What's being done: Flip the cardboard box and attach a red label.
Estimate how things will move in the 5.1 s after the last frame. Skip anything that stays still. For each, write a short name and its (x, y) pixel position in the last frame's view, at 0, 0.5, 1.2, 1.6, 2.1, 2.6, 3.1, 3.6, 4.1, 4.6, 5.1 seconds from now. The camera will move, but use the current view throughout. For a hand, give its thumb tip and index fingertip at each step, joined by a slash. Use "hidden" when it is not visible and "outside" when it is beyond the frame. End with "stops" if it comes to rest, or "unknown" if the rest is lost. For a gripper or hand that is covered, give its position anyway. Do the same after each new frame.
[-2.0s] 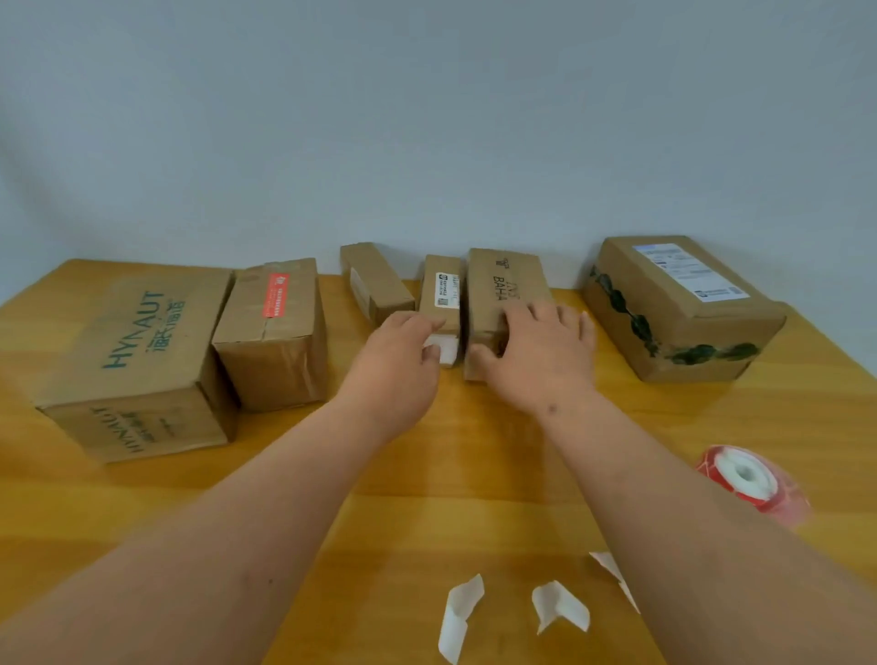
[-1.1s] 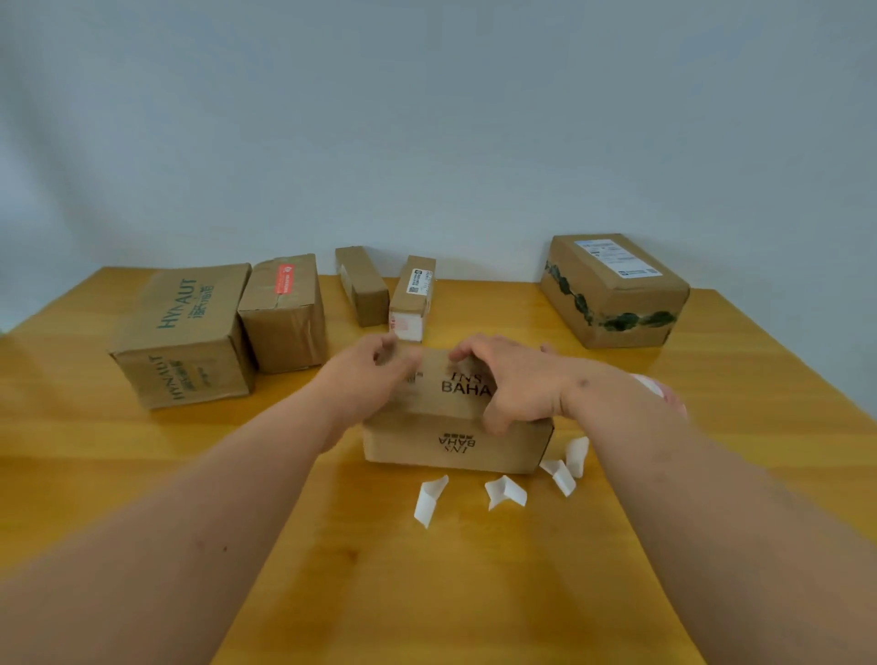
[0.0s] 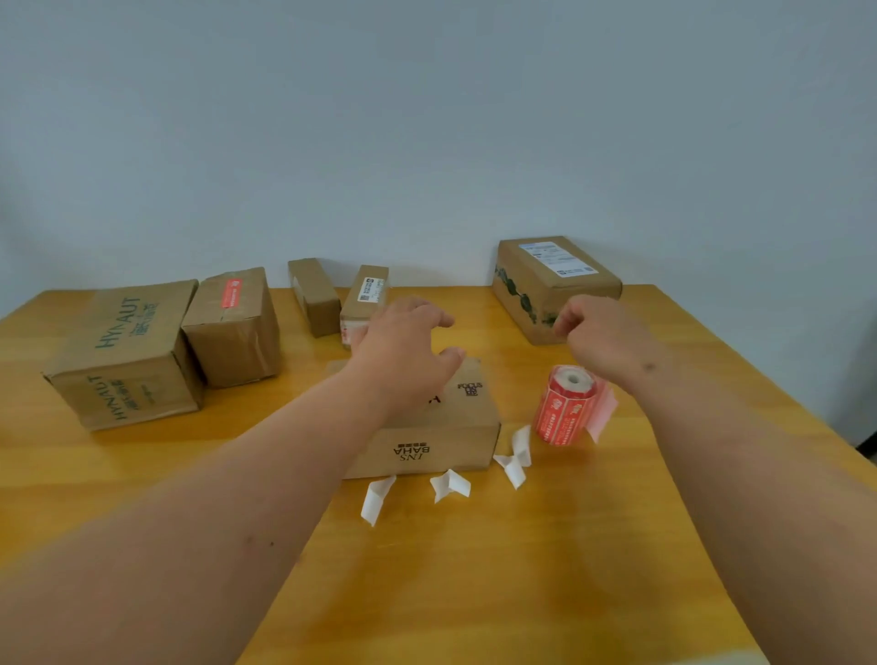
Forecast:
left hand: (460, 342)/(453, 311) (553, 364)/(552, 349) (557, 373)/(556, 365) (559, 388)/(559, 373) (561, 403)/(563, 367) (562, 392)/(559, 399) (550, 388)/(557, 403) (551, 381)/(555, 398) (570, 372)/(549, 393) (565, 381)/(552, 396) (561, 385)/(547, 396)
right hand: (582, 336)/(549, 333) (653, 401)/(617, 398) (615, 391)/(600, 394) (582, 398)/(584, 405) (569, 394)/(559, 376) (567, 393)/(572, 393) (561, 393)/(568, 398) (563, 390)/(571, 398) (561, 392)/(567, 386) (558, 397)/(569, 389) (561, 400)/(575, 399)

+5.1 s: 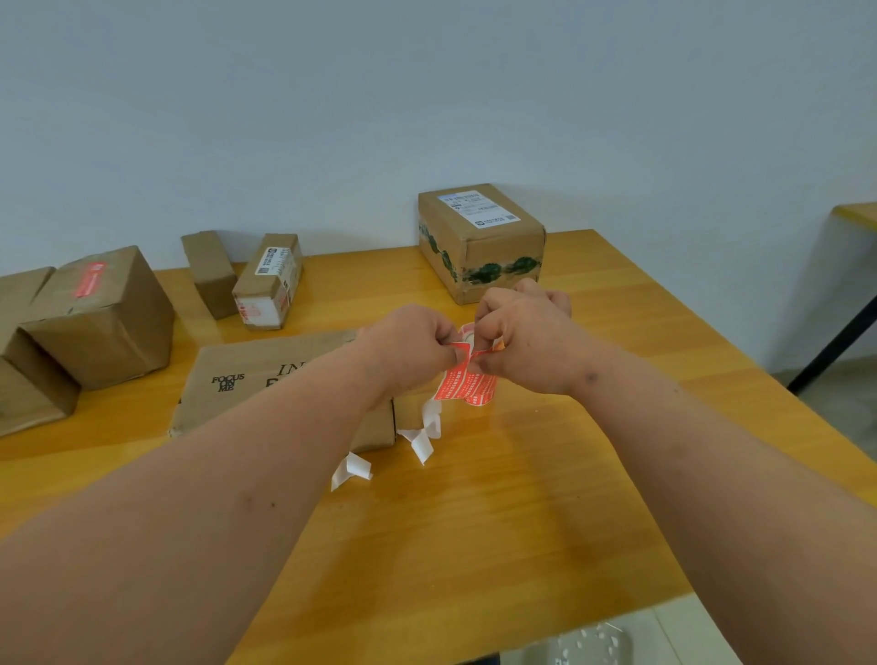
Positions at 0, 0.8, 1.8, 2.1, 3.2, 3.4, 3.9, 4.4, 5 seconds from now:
red label sticker: (454, 370) (456, 370) (459, 364) (458, 362) (459, 358) (457, 356) (456, 353) (460, 356) (455, 349)
right hand: (462, 365)/(475, 363) (462, 368)/(471, 360) (460, 365)/(466, 361) (461, 365)/(479, 368) (460, 369)/(460, 358) (457, 368)/(462, 361) (455, 366)/(460, 355) (455, 370)/(456, 356) (454, 363)/(451, 338)

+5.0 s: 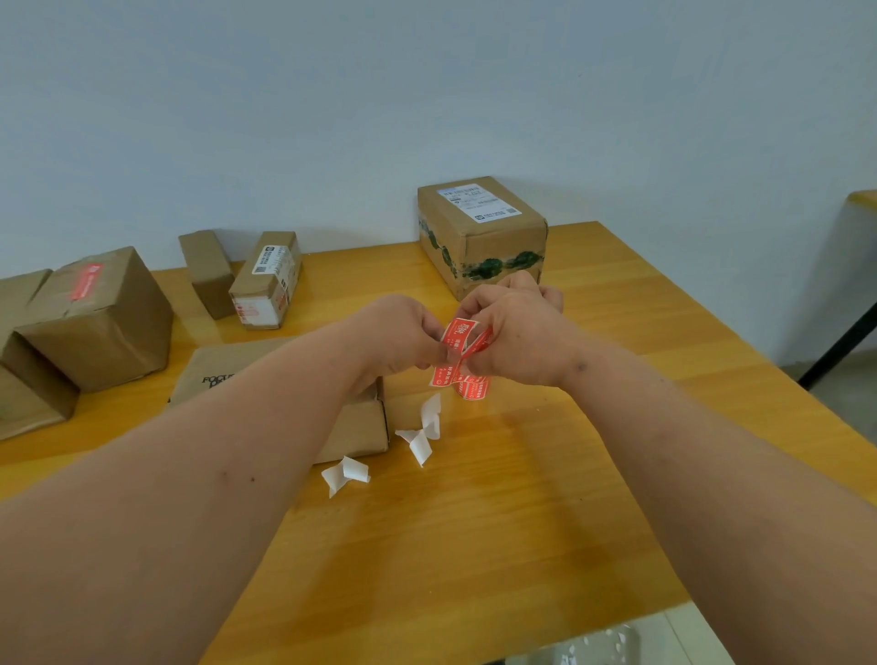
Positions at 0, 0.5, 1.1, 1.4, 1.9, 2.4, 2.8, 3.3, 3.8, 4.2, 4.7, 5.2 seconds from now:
red label sticker: (452, 348) (454, 345) (460, 349) (455, 345) (453, 341) (453, 332) (455, 331) (449, 324) (435, 315) (423, 324) (339, 331) (258, 337)
left hand: (458, 359)/(456, 361) (460, 352)/(456, 356) (476, 361)/(451, 364) (466, 353)/(447, 361) (462, 367)/(457, 356) (455, 360)/(450, 348) (463, 359)/(453, 348) (460, 351)/(449, 337) (442, 336)/(438, 328) (419, 338)/(424, 335) (343, 308)/(342, 293) (265, 310)/(259, 307)
right hand: (451, 362)/(449, 337) (455, 367)/(455, 334) (455, 370)/(451, 339) (452, 372)/(458, 358) (451, 367)/(452, 356) (452, 368)/(456, 356) (450, 365)/(457, 356) (457, 365)/(460, 361) (439, 361)/(468, 357) (425, 271)/(430, 292) (335, 273)/(356, 292) (287, 300)/(280, 315)

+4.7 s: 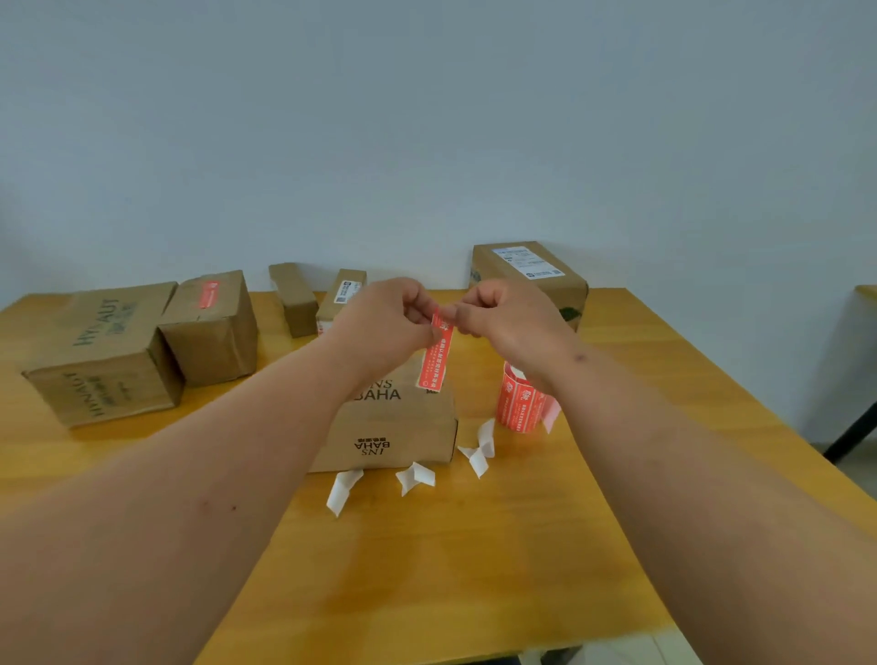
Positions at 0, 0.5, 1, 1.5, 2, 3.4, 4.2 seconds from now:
red label sticker: (437, 351) (376, 349) (387, 325) (381, 324) (376, 349) (393, 328) (395, 337)
white label backing paper: hidden hidden hidden hidden hidden (500, 431) (505, 469)
left hand: (443, 333)/(443, 321) (383, 329)/(382, 325) (385, 328)/(389, 325) (385, 314)/(388, 323) (390, 312)/(393, 327) (352, 310)/(364, 321) (360, 329)/(373, 335)
right hand: (442, 306)/(452, 322) (403, 323)/(394, 334) (390, 326)/(387, 327) (380, 325)/(380, 329) (388, 330)/(387, 336) (497, 401)/(512, 399) (381, 368)/(409, 331)

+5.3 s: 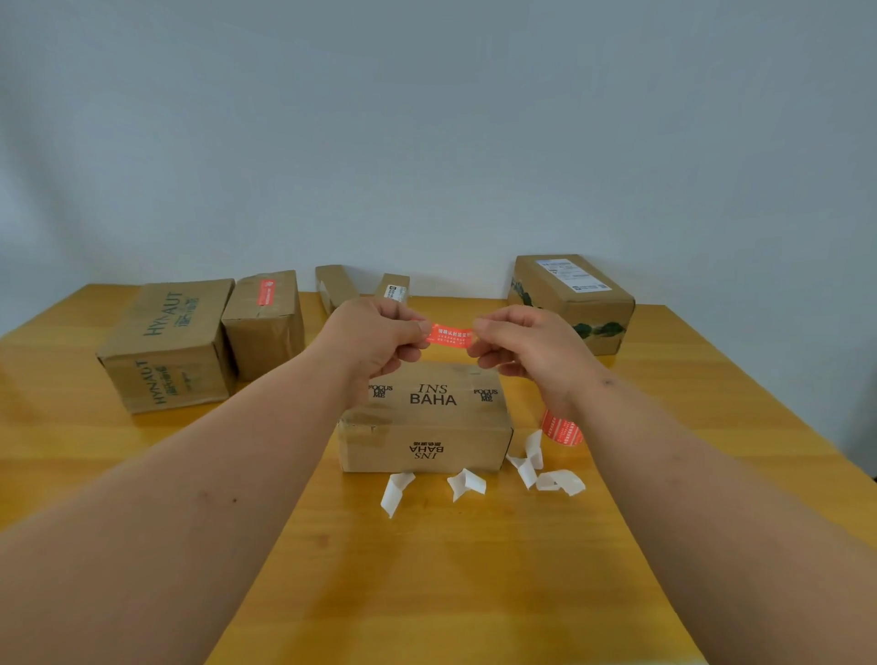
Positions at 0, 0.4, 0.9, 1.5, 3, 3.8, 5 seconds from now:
red label sticker: (451, 336) (439, 334) (432, 354) (428, 362) (426, 386) (428, 390) (428, 394)
left hand: (429, 329)/(428, 327) (418, 326)/(418, 323) (405, 345)/(413, 355) (402, 358)/(404, 362) (402, 383)/(392, 371) (389, 381)/(377, 353) (410, 386)/(375, 342)
right hand: (476, 324)/(470, 328) (455, 332)/(457, 334) (452, 346)/(447, 350) (449, 354)/(453, 355) (453, 373)/(449, 369) (465, 377)/(461, 367) (453, 393)/(454, 359)

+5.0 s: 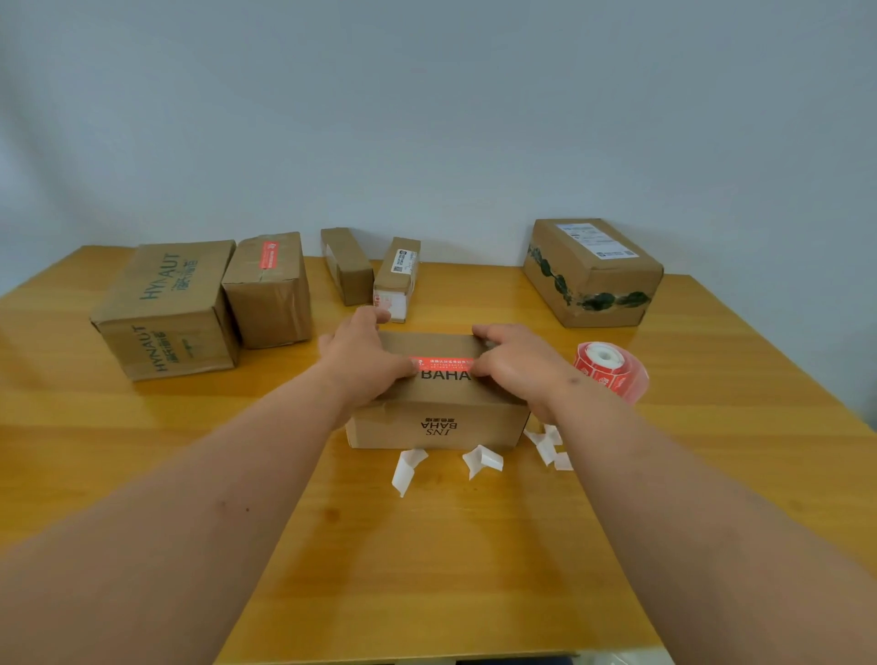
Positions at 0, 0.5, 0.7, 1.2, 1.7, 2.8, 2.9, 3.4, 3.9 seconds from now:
INS BAHA cardboard box: (438, 394) (438, 394) (438, 394) (438, 394) (437, 393) (429, 378) (429, 377) (440, 373) (440, 373)
left hand: (423, 357)/(386, 310) (396, 336)/(381, 312) (401, 338)/(380, 311) (407, 360)/(391, 315) (380, 323)/(354, 314) (370, 321)/(357, 362) (372, 314)/(348, 332) (470, 314)/(463, 304) (568, 332)/(569, 325)
right hand: (469, 365)/(470, 329) (459, 346)/(466, 325) (469, 349)/(467, 323) (470, 358)/(467, 322) (452, 388)/(469, 326) (462, 331)/(497, 337) (476, 318)/(503, 312) (556, 312)/(546, 308) (672, 365)/(644, 353)

